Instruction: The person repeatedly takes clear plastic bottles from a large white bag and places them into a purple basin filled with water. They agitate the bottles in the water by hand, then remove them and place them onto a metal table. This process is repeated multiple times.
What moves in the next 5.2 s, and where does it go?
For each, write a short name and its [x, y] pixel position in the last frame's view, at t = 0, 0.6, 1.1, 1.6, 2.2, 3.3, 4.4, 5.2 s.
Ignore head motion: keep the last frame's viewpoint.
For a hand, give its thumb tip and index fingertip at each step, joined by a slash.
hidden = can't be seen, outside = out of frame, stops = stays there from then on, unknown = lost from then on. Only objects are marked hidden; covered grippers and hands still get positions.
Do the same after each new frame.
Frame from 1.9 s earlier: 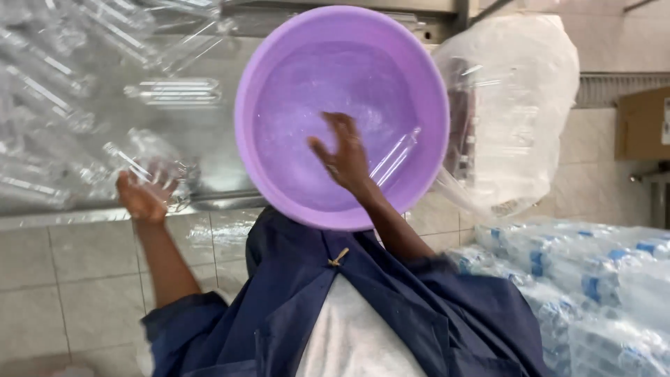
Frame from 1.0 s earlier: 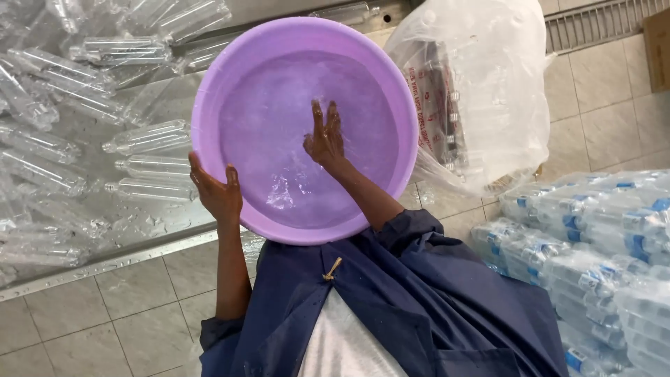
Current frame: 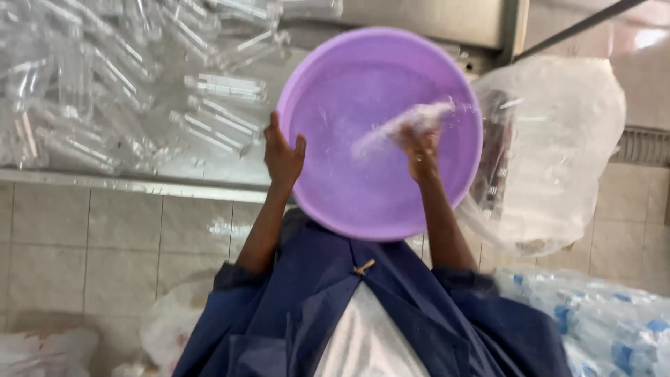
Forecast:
clear plastic bottle: [406, 128] [377, 153] [371, 152] [149, 133] hidden hidden hidden hidden
clear plastic bottle: hidden hidden hidden hidden hidden [499, 136] [542, 153] [465, 223]
large white plastic bag: [544, 152] [544, 152] [544, 152] [544, 152] [544, 152] [539, 140] stops
left hand: [300, 142]/[273, 118] [382, 183]/[362, 132] [379, 172]/[379, 130] [157, 159]/[155, 162] [207, 167]/[190, 169] [501, 133]/[501, 101] [572, 157]/[540, 122] [442, 255]/[426, 210]
right hand: [414, 125]/[439, 115] [405, 142]/[371, 139] [403, 145]/[364, 152] [421, 165]/[404, 161] [533, 198]/[531, 193] [537, 162]/[540, 170] [528, 195]/[542, 152] [496, 234]/[446, 236]

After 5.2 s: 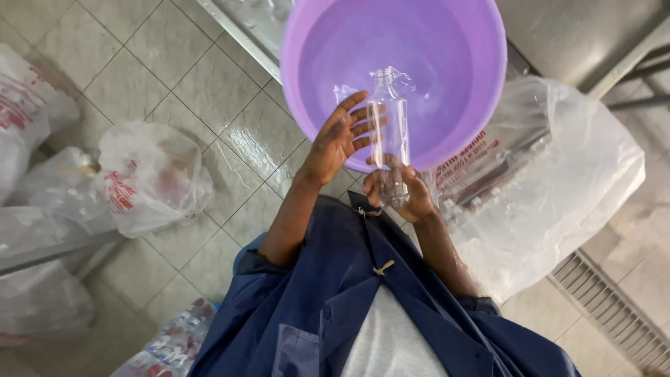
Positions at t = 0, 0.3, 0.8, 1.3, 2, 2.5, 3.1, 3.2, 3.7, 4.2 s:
clear plastic bottle: [388, 136] [322, 134] [317, 127] [448, 135] [471, 140] [456, 138] [250, 159] [219, 188] [197, 218] hidden
left hand: [340, 121]/[365, 94] [301, 139]/[312, 107] [293, 139]/[329, 113] [429, 138]/[456, 103] [466, 162]/[479, 110] [451, 161]/[463, 114] [242, 147]/[231, 134] [203, 177]/[201, 179] [173, 196]/[189, 205] [129, 179]/[122, 188]
right hand: [409, 171]/[371, 157] [359, 154]/[305, 164] [355, 159]/[314, 157] [419, 190]/[452, 162] [445, 187]/[484, 166] [458, 184]/[454, 155] [345, 152]/[348, 133] [327, 146]/[329, 128] [218, 117]/[222, 101] [196, 122]/[200, 104]

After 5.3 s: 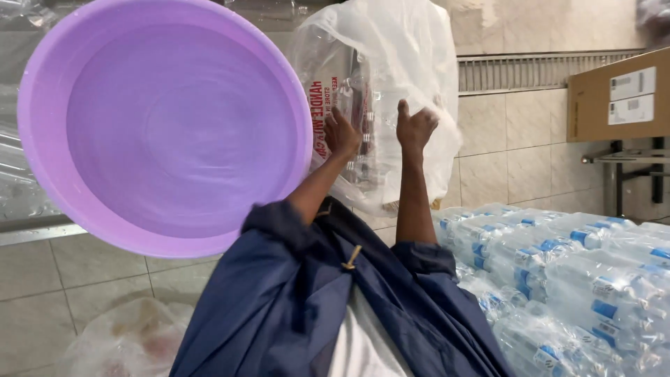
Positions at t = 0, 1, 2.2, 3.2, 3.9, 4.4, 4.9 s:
large white plastic bag: [382, 105] [391, 101] [391, 101] [365, 107] [384, 108] [386, 115] [386, 115]
clear plastic bottle: hidden hidden [207, 57] [193, 61] stops
clear plastic bottle: hidden hidden [160, 61] [106, 102] stops
clear plastic bottle: hidden hidden [218, 157] [203, 179] stops
clear plastic bottle: hidden hidden [178, 119] [121, 195] stops
clear plastic bottle: hidden hidden hidden hidden hidden [376, 131] [353, 136]
left hand: [359, 131]/[334, 110] [397, 162]/[379, 149] [204, 132]/[152, 101] [380, 132]/[388, 113] [396, 115]/[379, 118] [435, 90]/[430, 119] [397, 120]/[373, 59]
right hand: [398, 103]/[425, 110] [385, 188]/[385, 187] [302, 99]/[268, 81] [394, 144]/[395, 152] [420, 142]/[400, 140] [424, 138]/[404, 131] [414, 114]/[382, 98]

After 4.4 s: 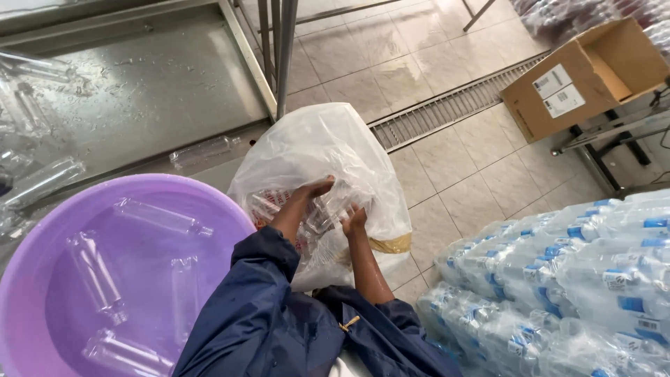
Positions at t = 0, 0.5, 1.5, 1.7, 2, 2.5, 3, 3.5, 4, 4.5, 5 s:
clear plastic bottle: [320, 213] [286, 230] outside outside [47, 320] [112, 308] [103, 291] [122, 288] [119, 283] [5, 286] [61, 316]
clear plastic bottle: hidden [284, 249] [181, 296] stops
clear plastic bottle: hidden [301, 212] [100, 315] [92, 298] stops
clear plastic bottle: hidden [300, 236] [97, 338] outside [83, 307] [146, 291] [137, 282] [170, 257] [154, 269] [71, 286] [129, 269]
left hand: [348, 166]/[358, 188] [313, 206]/[283, 162] [21, 375]/outside outside [48, 319]/[30, 304] [101, 289]/[78, 284] [109, 280]/[74, 276] [126, 272]/[104, 267] [128, 271]/[106, 265] [23, 290]/outside [78, 302]/[19, 311]
right hand: [368, 202]/[352, 201] [328, 196]/[299, 191] [109, 356]/[111, 302] outside [59, 320]/[79, 276] [98, 286]/[147, 271] [105, 261]/[122, 265] [142, 247]/[157, 245] [113, 268]/[148, 270] [40, 293]/[59, 261] [108, 281]/[129, 246]

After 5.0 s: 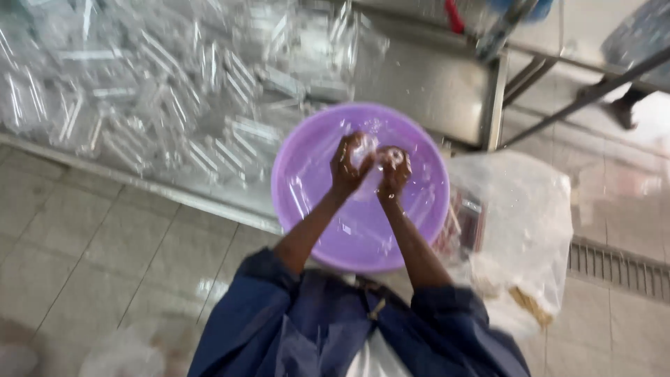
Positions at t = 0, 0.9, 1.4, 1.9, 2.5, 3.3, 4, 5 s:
clear plastic bottle: [299, 197] [299, 197] [299, 197] [299, 197] [299, 197] [299, 197] [337, 169] [346, 103]
clear plastic bottle: [361, 153] [360, 167] [360, 151] [357, 175] [233, 163] hidden hidden hidden
clear plastic bottle: [388, 155] [388, 155] [388, 155] [388, 155] [388, 155] [388, 155] [374, 175] [423, 135]
clear plastic bottle: [393, 160] [403, 173] [397, 160] [404, 165] [257, 154] hidden hidden hidden
left hand: [373, 153]/[353, 133] [362, 143]/[371, 151] [355, 141]/[373, 161] [341, 137]/[356, 146] [224, 129]/[255, 117] [274, 98]/[275, 82] [337, 190]/[350, 179] [368, 136]/[353, 110]
right hand: [383, 156]/[398, 149] [400, 160]/[389, 155] [402, 145]/[380, 144] [399, 143]/[376, 146] [261, 120]/[277, 105] [367, 171]/[378, 171] [370, 189]/[374, 175] [412, 141]/[431, 136]

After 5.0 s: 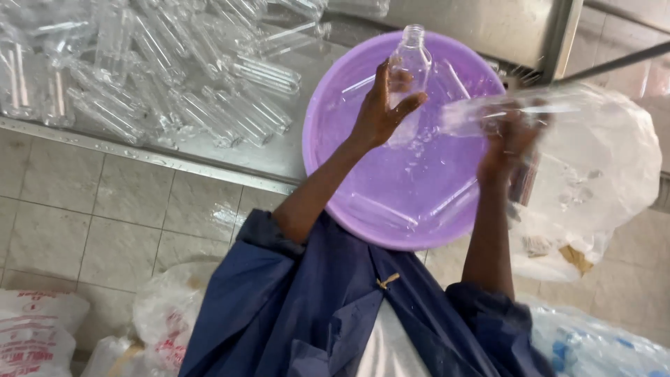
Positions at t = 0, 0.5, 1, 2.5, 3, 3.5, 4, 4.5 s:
clear plastic bottle: [358, 86] [358, 86] [358, 86] [358, 86] [358, 86] [358, 86] [376, 79] [380, 142]
clear plastic bottle: [407, 84] [404, 93] [396, 131] [410, 168] [216, 133] hidden hidden hidden
clear plastic bottle: [452, 204] [452, 204] [452, 204] [452, 204] [452, 204] [452, 204] [439, 172] [417, 139]
clear plastic bottle: [500, 113] [462, 118] [421, 132] [454, 164] [313, 148] hidden hidden hidden
left hand: [422, 109]/[396, 67] [415, 119]/[396, 80] [393, 114]/[385, 106] [382, 126]/[404, 143] [235, 105]/[223, 103] [164, 79]/[159, 64] [370, 116]/[372, 72] [380, 139]/[399, 146]
right hand: [483, 118]/[505, 107] [423, 125]/[460, 111] [425, 129]/[433, 118] [465, 147]/[427, 155] [314, 136]/[349, 107] [297, 102]/[305, 77] [420, 165]/[462, 158] [401, 139]/[431, 118]

